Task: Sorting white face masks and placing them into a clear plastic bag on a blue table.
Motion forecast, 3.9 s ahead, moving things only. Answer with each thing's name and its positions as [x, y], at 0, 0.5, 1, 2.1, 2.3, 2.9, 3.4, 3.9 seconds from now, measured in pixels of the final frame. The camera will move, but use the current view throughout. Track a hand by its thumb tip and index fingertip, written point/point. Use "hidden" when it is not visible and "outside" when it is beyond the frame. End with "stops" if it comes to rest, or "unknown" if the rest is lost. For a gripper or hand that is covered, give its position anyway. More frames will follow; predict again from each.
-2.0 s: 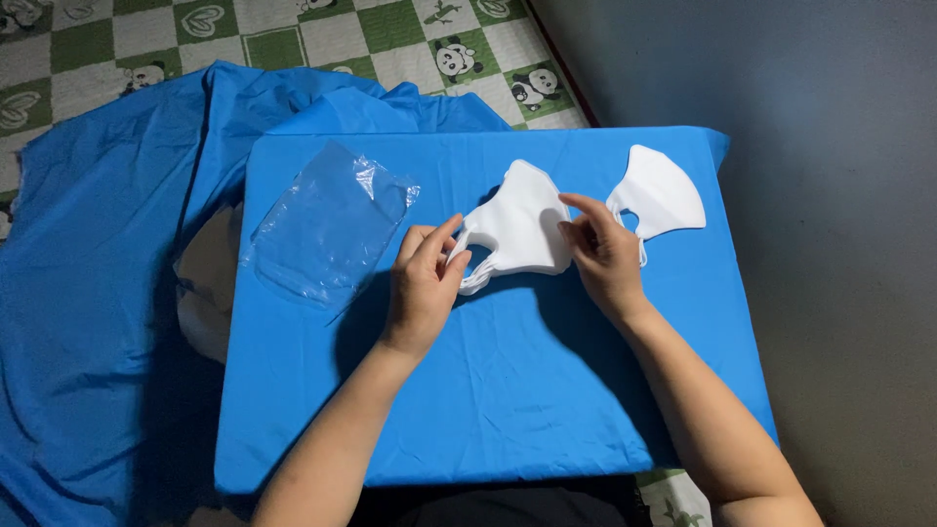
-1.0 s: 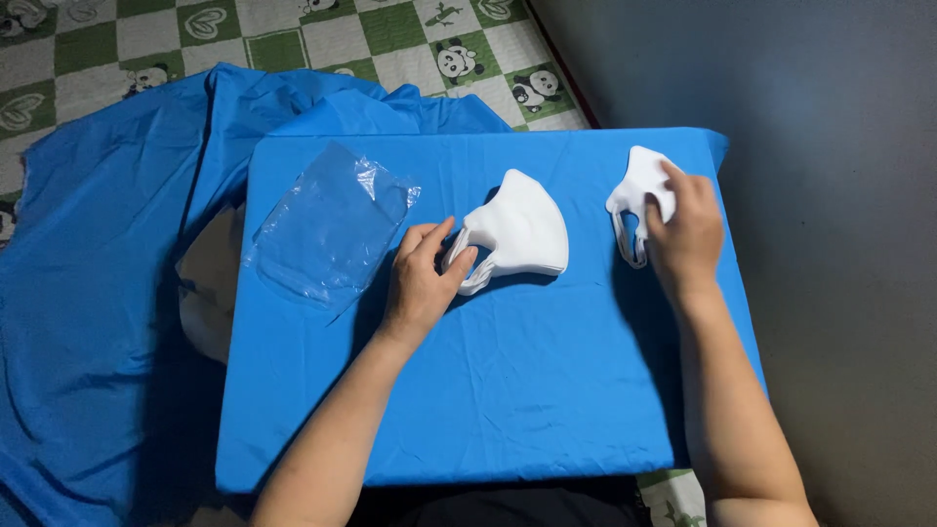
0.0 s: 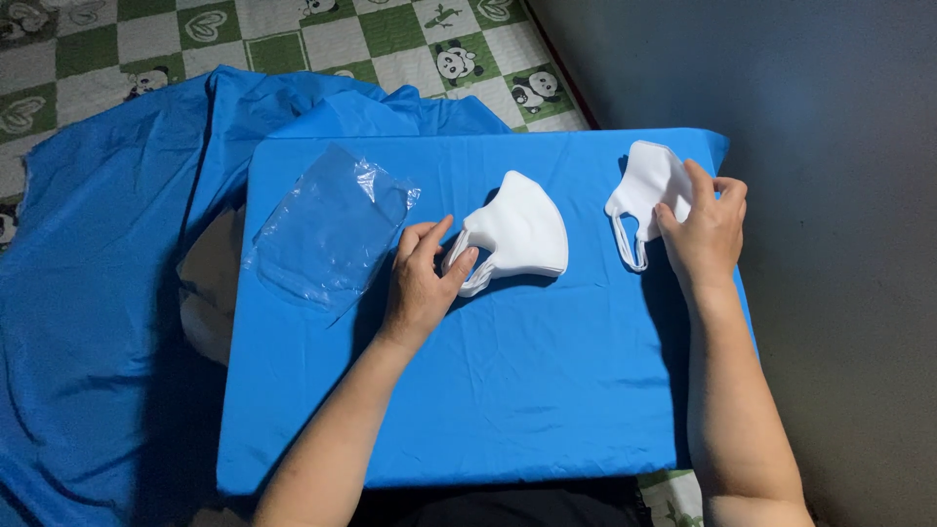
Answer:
white face mask: [650, 184] [651, 185] [607, 206] [516, 224] [520, 226] [520, 226] hidden hidden
white face mask: hidden hidden hidden [651, 189] [651, 189] [651, 193] [622, 202] [520, 219]
left hand: [472, 251]/[447, 218] [474, 253]/[446, 217] [493, 285]/[470, 206] [461, 257]/[458, 226] [472, 253]/[452, 219] [477, 254]/[458, 212] [495, 282]/[470, 209] [459, 248]/[449, 209]
right hand: [661, 212]/[691, 165] [660, 213]/[691, 172] [656, 214]/[663, 201] [561, 231]/[548, 223] [629, 199]/[630, 176] [664, 214]/[701, 175] [663, 227]/[666, 207] [568, 228]/[576, 187]

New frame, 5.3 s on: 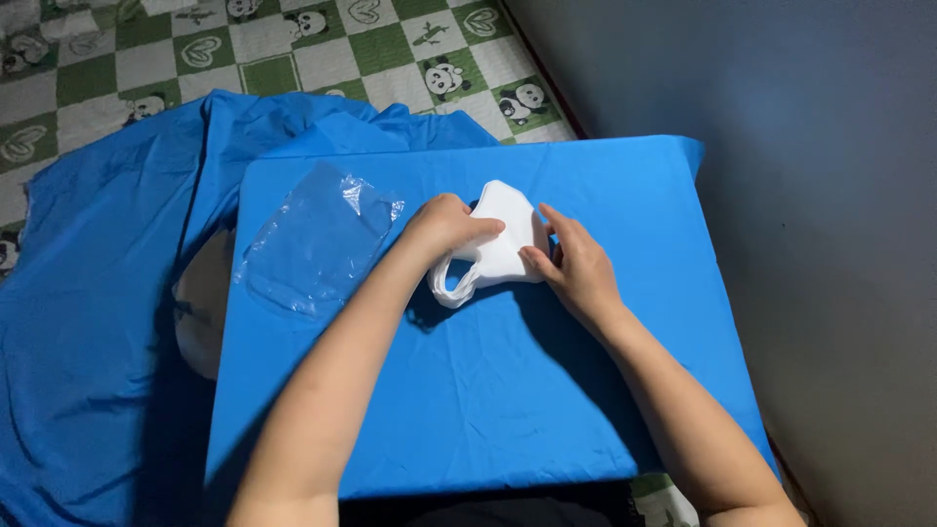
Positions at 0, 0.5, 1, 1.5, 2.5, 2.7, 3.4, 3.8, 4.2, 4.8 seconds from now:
stack of white face masks: [501, 239] [506, 237] [495, 255] [493, 258] [489, 260] [489, 260] [473, 283] [474, 311] [462, 320] [455, 322]
clear plastic bag: [318, 242] [318, 242] [318, 242] [318, 242] [318, 242] [318, 242] [318, 242] [318, 242] [318, 242] [388, 232]
left hand: [503, 237]/[468, 220] [507, 239]/[476, 208] [491, 286]/[472, 224] [500, 287]/[479, 238] [499, 286]/[476, 240] [499, 288]/[476, 239] [498, 304]/[463, 252] [469, 374]/[448, 325] [292, 278]/[300, 243] [364, 249]/[368, 253]
right hand: [526, 250]/[545, 206] [527, 252]/[552, 195] [518, 281]/[526, 208] [513, 291]/[528, 219] [511, 294]/[534, 217] [504, 302]/[521, 220] [511, 304]/[510, 244] [514, 292]/[508, 240] [499, 301]/[492, 259] [503, 304]/[493, 259]

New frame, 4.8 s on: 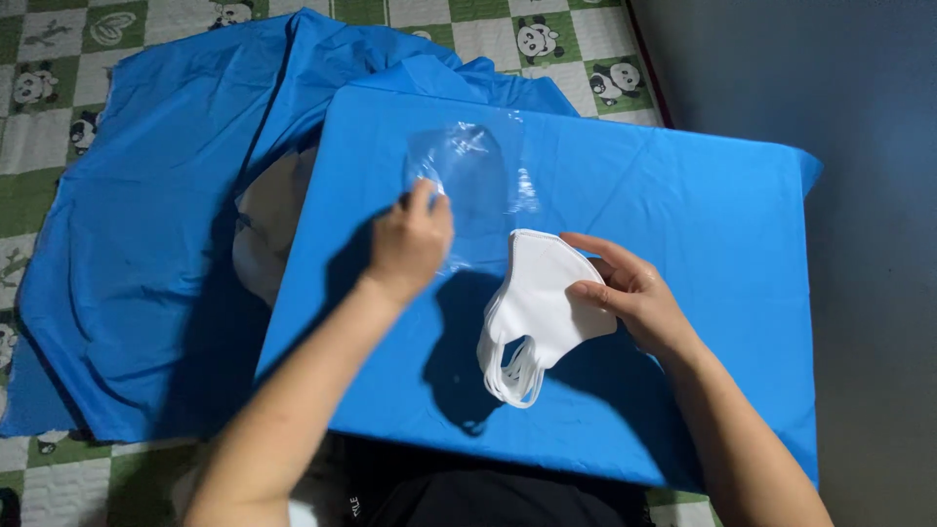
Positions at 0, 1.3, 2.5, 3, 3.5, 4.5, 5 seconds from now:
stack of white face masks: [543, 300] [528, 283] [514, 251] [521, 241] [517, 199] [504, 174] [510, 177]
clear plastic bag: [471, 190] [525, 190] [515, 188] [510, 187] [508, 191] [498, 186] [505, 195]
left hand: [436, 204]/[439, 209] [510, 240]/[477, 175] [499, 226]/[501, 231] [514, 252]/[514, 236] [506, 271]/[499, 231] [506, 276]/[500, 237] [494, 249]/[476, 186]
right hand: [571, 289]/[567, 241] [559, 277]/[552, 245] [565, 253]/[520, 216] [573, 258]/[530, 201] [538, 211]/[483, 184] [523, 222]/[495, 170] [538, 252]/[517, 202]

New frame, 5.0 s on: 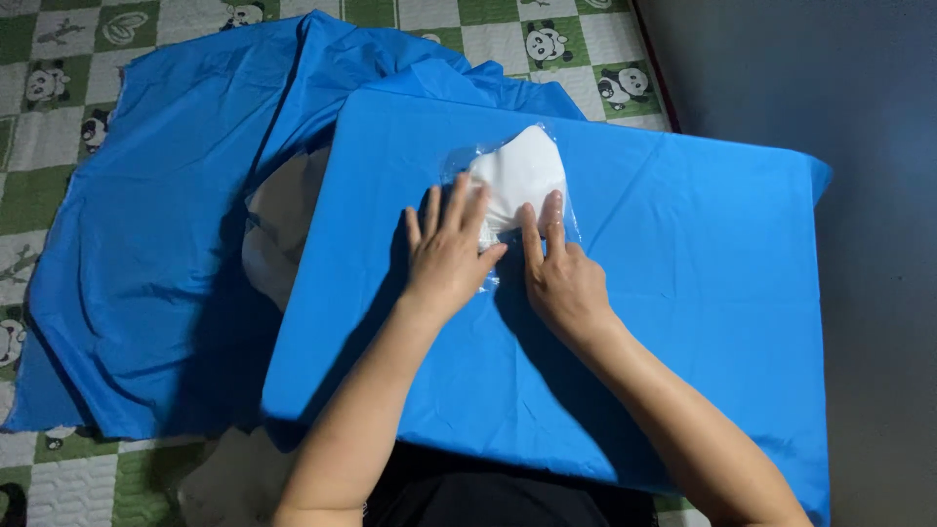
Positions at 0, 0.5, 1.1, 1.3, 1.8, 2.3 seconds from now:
left hand: [501, 252]/[484, 188] [524, 247]/[509, 253] [510, 277]/[471, 218] [512, 294]/[488, 244] [512, 210]/[514, 175] [488, 250]/[489, 206]
right hand: [545, 255]/[525, 205] [540, 260]/[528, 208] [529, 262]/[533, 206] [534, 255]/[538, 206] [539, 233]/[530, 197] [547, 252]/[533, 204]

